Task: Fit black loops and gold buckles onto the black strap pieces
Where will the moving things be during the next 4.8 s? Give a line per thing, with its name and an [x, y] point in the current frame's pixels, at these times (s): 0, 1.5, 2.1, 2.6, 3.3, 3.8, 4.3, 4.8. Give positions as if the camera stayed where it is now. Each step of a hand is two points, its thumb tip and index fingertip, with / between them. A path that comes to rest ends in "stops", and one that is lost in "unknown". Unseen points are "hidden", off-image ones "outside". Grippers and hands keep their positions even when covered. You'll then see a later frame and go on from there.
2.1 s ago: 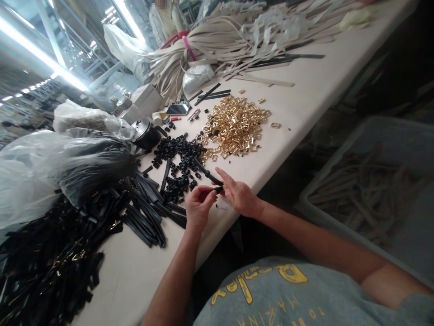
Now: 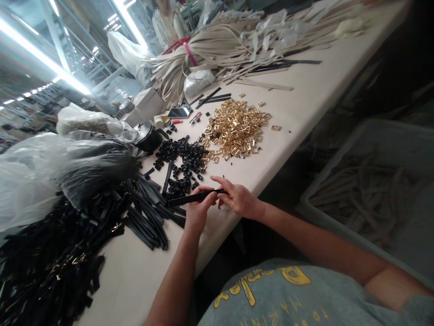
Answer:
black strap piece: [198, 197] [202, 192] [206, 190] [85, 242] hidden hidden hidden hidden
black strap piece: hidden hidden hidden hidden hidden [151, 214] [198, 212] [231, 199]
left hand: [214, 193]/[212, 192] [214, 193]/[211, 187] [217, 196]/[221, 186] [79, 249]/[83, 252] [159, 208]/[150, 203] [157, 211]/[134, 202] [198, 218]/[192, 201] [222, 233]/[213, 206]
right hand: [218, 195]/[210, 180] [220, 191]/[220, 194] [220, 191]/[216, 173] [218, 194]/[214, 187] [219, 196]/[215, 191] [219, 196]/[213, 193] [210, 199]/[204, 186] [225, 187]/[228, 189]

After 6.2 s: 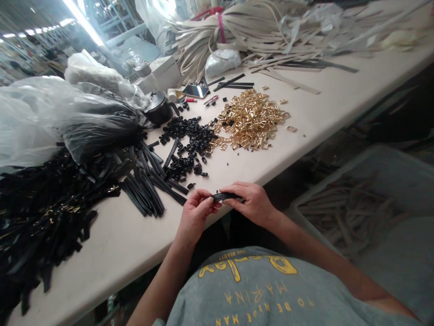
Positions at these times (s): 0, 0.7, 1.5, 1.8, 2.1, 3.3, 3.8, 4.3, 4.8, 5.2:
black strap piece: [227, 196] [223, 199] [229, 191] [225, 195] [223, 196] [223, 198] [228, 192] [235, 185] [237, 184] [233, 174]
left hand: [214, 198]/[209, 197] [217, 201]/[215, 195] [218, 216]/[221, 215] [208, 197]/[205, 196] [209, 196]/[206, 197] [214, 198]/[210, 199] [209, 214]/[214, 213] [224, 218]/[217, 220] [206, 162]/[205, 163] [211, 165]/[207, 166]
right hand: [224, 199]/[220, 194] [224, 201]/[222, 201] [228, 195]/[226, 197] [226, 199]/[223, 200] [221, 201]/[218, 197] [220, 202]/[216, 197] [227, 194]/[227, 197] [234, 187]/[233, 190] [235, 185]/[234, 188] [230, 175]/[229, 178]

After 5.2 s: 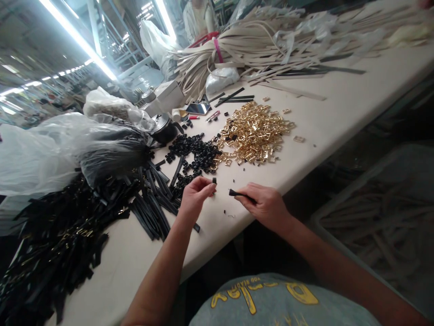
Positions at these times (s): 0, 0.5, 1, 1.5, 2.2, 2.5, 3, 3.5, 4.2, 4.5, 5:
black strap piece: [239, 194] [234, 206] [234, 230] [239, 221] [246, 219] [244, 218] [244, 216] [251, 200] [250, 197] [249, 194] [242, 203]
small black loop: [214, 181] [228, 202] hidden hidden hidden hidden hidden hidden hidden hidden hidden
gold buckle: hidden hidden hidden hidden hidden [215, 183] [218, 180] [222, 181] [237, 203] [236, 206] [230, 203]
left hand: [215, 185]/[212, 186] [228, 208]/[222, 203] [242, 235]/[235, 233] [224, 208]/[223, 211] [220, 171]/[229, 167] [213, 179]/[218, 178] [218, 183]/[219, 183] [223, 182]/[221, 182] [234, 207]/[232, 201] [233, 209]/[235, 205] [226, 203]/[227, 197]
right hand: [236, 196]/[236, 198] [234, 209]/[233, 208] [237, 236]/[229, 217] [243, 225]/[249, 232] [250, 222]/[253, 230] [248, 220]/[251, 228] [248, 219]/[252, 227] [254, 204]/[253, 213] [241, 203]/[239, 203] [246, 199]/[242, 204] [244, 208]/[241, 215]

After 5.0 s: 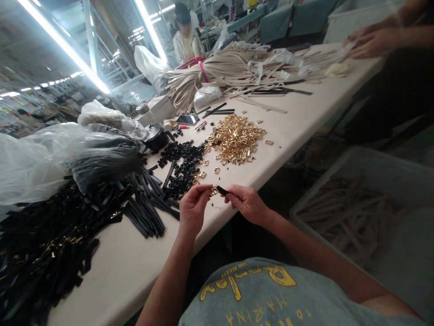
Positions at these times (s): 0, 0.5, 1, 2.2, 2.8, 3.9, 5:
black strap piece: [224, 192] [224, 194] [226, 197] [220, 197] [221, 198] stops
gold buckle: [214, 191] [221, 193] [218, 194] [223, 199] [218, 198] [222, 200] [219, 201]
left hand: [211, 191]/[212, 187] [217, 193]/[219, 190] [217, 192]/[214, 189] [223, 198]/[219, 196] [217, 196]/[213, 197] [220, 199]/[217, 197] [214, 204]/[219, 195]
right hand: [226, 195]/[225, 202] [227, 197]/[227, 204] [227, 200]/[227, 204] [222, 205]/[228, 211] [222, 202]/[226, 208] [224, 202]/[229, 209] [221, 202]/[221, 208]

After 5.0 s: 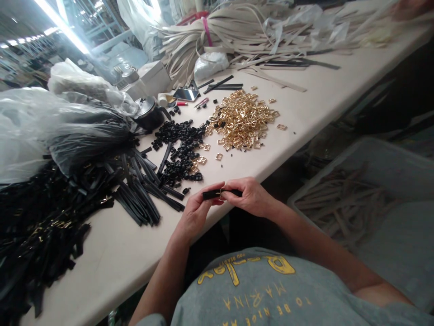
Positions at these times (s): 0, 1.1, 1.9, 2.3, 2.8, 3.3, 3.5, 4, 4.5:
black strap piece: [222, 193] [221, 182] [207, 159] [208, 160] [204, 165] [204, 165] [205, 166] stops
small black loop: [186, 190] [186, 190] [186, 190] [186, 190] [186, 188] [203, 177] [203, 177] [205, 178] [210, 178]
left hand: [216, 197]/[222, 186] [219, 190]/[216, 192] [224, 185]/[224, 185] [177, 186]/[176, 185] [186, 191]/[186, 190] [203, 177]/[204, 175] [203, 177]/[202, 174] [203, 177]/[202, 175] [209, 182]/[208, 178]
right hand: [224, 194]/[223, 200] [220, 179]/[221, 178] [216, 178]/[212, 178] [217, 172]/[217, 177] [214, 178]/[215, 182] [212, 178]/[212, 183] [210, 181]/[210, 185] [211, 182]/[211, 187] [213, 182]/[214, 187]

